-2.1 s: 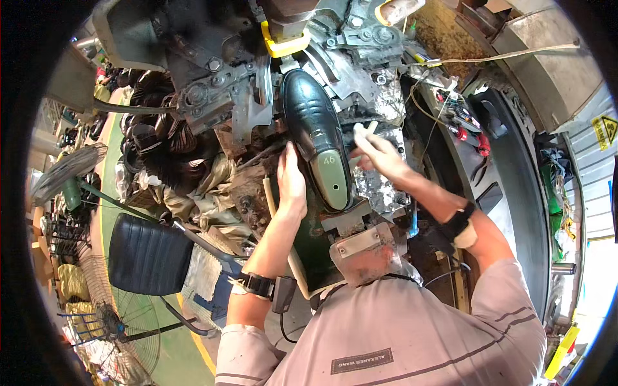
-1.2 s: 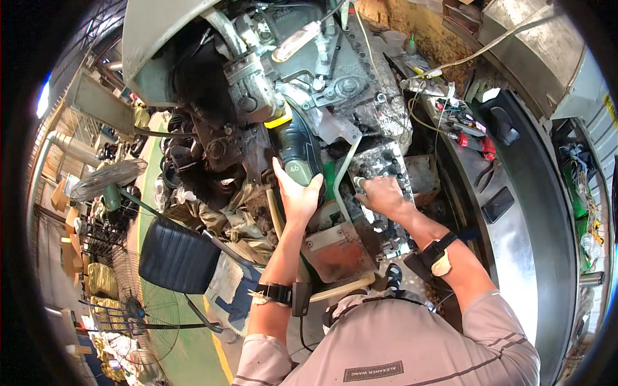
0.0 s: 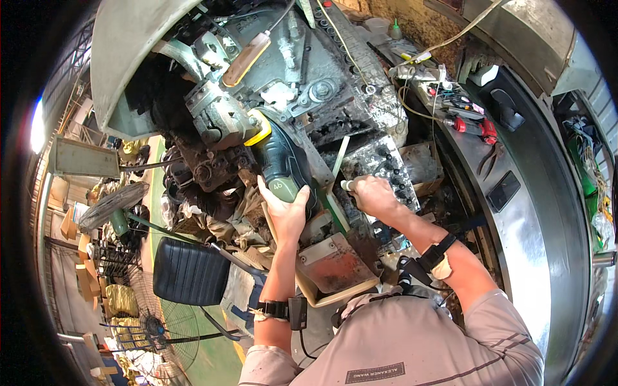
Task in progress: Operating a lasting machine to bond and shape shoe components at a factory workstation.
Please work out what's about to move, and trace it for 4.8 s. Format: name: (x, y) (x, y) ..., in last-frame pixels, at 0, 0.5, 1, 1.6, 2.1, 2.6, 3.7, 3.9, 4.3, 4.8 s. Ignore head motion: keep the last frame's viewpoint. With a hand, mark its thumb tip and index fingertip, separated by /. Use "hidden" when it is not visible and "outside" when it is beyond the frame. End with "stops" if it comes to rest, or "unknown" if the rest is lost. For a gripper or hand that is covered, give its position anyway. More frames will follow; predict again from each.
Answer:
black loafer on green last: (281, 164) (276, 161) (289, 164) (296, 162) (269, 202) (446, 224) (560, 327) stops
black leather shoe upper: (507, 110) (507, 110) (507, 110) (507, 110) (507, 110) (507, 110) (507, 110) (514, 122) (542, 204) (544, 256)
green shoe last with insole: (487, 74) (487, 74) (487, 74) (487, 74) (487, 74) (487, 74) (487, 74) (487, 74) (493, 85) (536, 137)
left hand: (305, 188)/(259, 175) (302, 187)/(258, 175) (318, 202)/(270, 179) (280, 193)/(280, 182) (238, 170)/(256, 163) (401, 172)/(410, 172) (511, 149)/(519, 136) (521, 150)/(518, 140) (486, 100)/(471, 85) (511, 130)/(528, 128)
right hand: (358, 193)/(356, 191) (348, 189)/(352, 187) (359, 183)/(360, 177) (294, 213)/(302, 151) (307, 253)/(291, 188) (473, 260)/(483, 233) (534, 272)/(530, 270) (545, 235)/(539, 233) (551, 227)/(546, 227) (540, 287)/(540, 276)

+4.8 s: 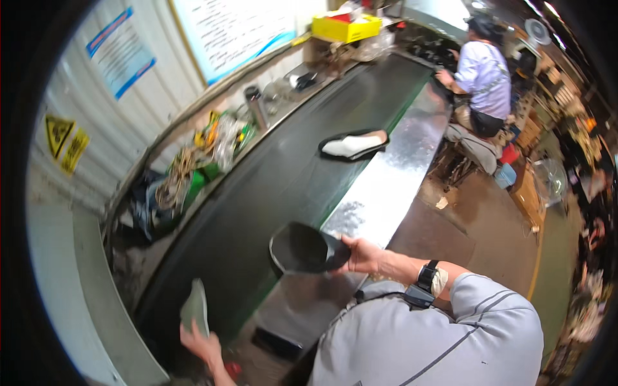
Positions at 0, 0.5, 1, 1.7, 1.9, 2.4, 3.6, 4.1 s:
black leather shoe upper: (308, 249) (318, 232) (308, 287) (339, 289) (336, 294) (351, 377) outside outside
green shoe last with insole: (195, 311) (307, 285) (329, 296) (365, 292) (365, 294) (391, 373) outside outside
left hand: (206, 335)/(192, 319) (352, 295)/(358, 287) (265, 275)/(267, 277) (309, 274)/(292, 287) (299, 283)/(296, 291) outside outside outside
right hand: (342, 234)/(330, 243) (368, 218)/(352, 224) (367, 306)/(353, 301) (385, 297)/(365, 274) (386, 298)/(363, 275) (341, 371)/(328, 365) outside outside

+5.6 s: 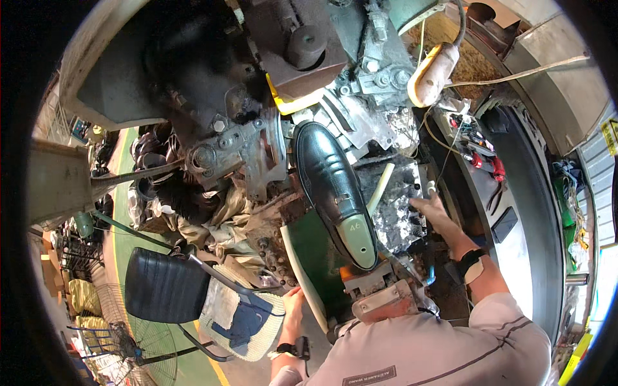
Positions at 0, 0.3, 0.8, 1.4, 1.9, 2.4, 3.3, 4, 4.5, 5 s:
black leather shoe upper: (329, 183) (329, 183) (320, 173) (318, 177) (321, 185) (325, 184) (339, 190) (337, 182) (384, 268) (486, 261)
green shoe last with insole: (351, 228) (351, 228) (335, 209) (327, 213) (331, 217) (334, 219) (360, 248) (354, 219) (419, 307) (493, 285)
left hand: (304, 289)/(301, 288) (263, 270)/(261, 267) (362, 212)/(308, 190) (358, 213)/(308, 191) (353, 215)/(303, 193) (353, 213)/(304, 193) (352, 200)/(320, 175) (341, 207)/(323, 187) (365, 235)/(358, 222) (479, 217)/(467, 215)
right hand: (413, 201)/(432, 191) (429, 194)/(434, 183) (383, 235)/(381, 216) (386, 222)/(384, 214) (386, 223)/(384, 216) (389, 220)/(386, 213) (398, 214)/(399, 214) (343, 237)/(378, 176) (412, 324)/(437, 274) (489, 301)/(508, 278)

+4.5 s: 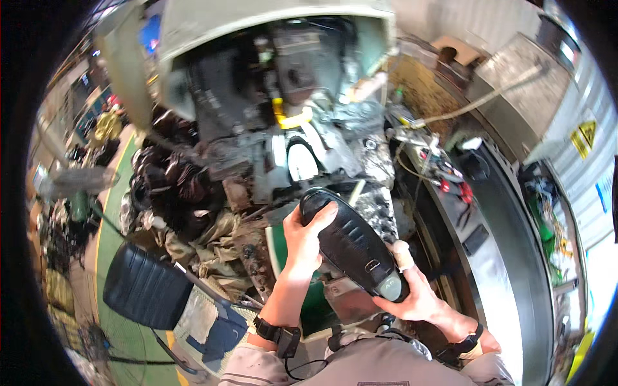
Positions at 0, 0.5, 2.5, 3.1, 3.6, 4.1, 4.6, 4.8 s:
black leather shoe upper: (350, 241) (455, 259) (536, 342) stops
green shoe last with insole: (384, 282) (470, 283) (537, 342) stops
black leather shoe upper: (474, 165) (474, 165) (513, 264) (510, 287) (519, 298) (479, 278) (474, 294) (474, 298)
green shoe last with insole: (469, 145) (469, 145) hidden (511, 218) (501, 272) (486, 293) (475, 313) (473, 315)
left hand: (332, 207)/(328, 201) (442, 223)/(432, 225) (450, 165)/(447, 153) (496, 224)/(506, 225) (477, 312)/(481, 311) (496, 253)/(491, 254) (489, 268)/(482, 268) (490, 278)/(483, 267)
right hand: (381, 305)/(396, 246) (462, 297)/(478, 276) (517, 291)/(512, 291) (514, 311)/(512, 309) (519, 328)/(513, 326) (467, 311)/(477, 302) (464, 321)/(487, 313) (463, 325)/(483, 315)

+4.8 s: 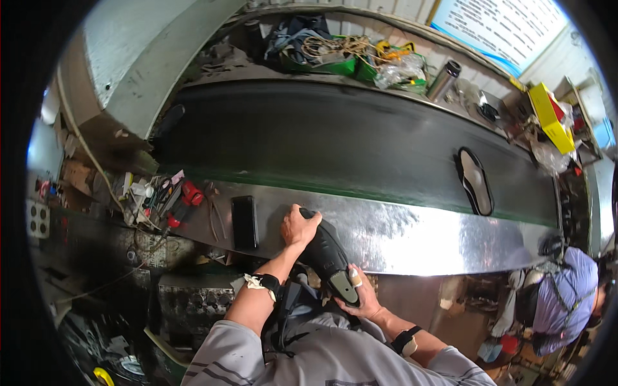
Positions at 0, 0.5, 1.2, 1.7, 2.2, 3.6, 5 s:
black leather shoe upper: (324, 253) (296, 268) (168, 370) (156, 358) (157, 358) (168, 335) (152, 354)
green shoe last with insole: (339, 280) (324, 298) (201, 381) (180, 365) (190, 370) (210, 339) (169, 372)
left hand: (318, 213)/(300, 207) (262, 226)/(254, 229) outside (152, 385)/(153, 378) (156, 383)/(156, 376) outside (170, 380)/outside
right hand: (340, 298)/(350, 268) (311, 253)/(318, 243) (159, 371)/(160, 372) (148, 361)/(146, 348) (148, 359)/(145, 354) (199, 297)/(200, 284) (181, 355)/(175, 345)

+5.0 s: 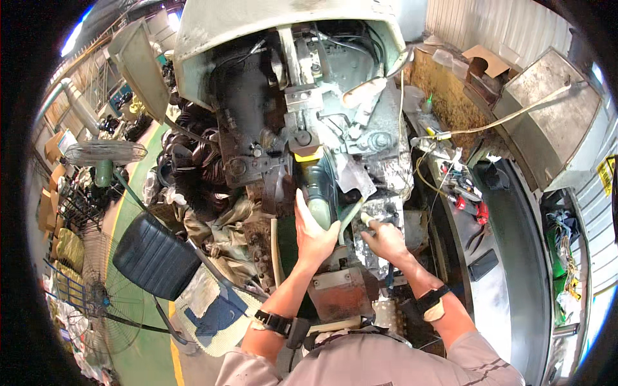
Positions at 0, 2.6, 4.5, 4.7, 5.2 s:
black leather shoe upper: (317, 185) (301, 174) (528, 345) (517, 373) (534, 363)
green shoe last with insole: (319, 212) (302, 204) (524, 349) (513, 375) (533, 364)
left hand: (338, 222)/(296, 191) (91, 291)/(60, 238) (414, 279)/(419, 268) (421, 266)/(425, 257) (492, 214)/(504, 199)

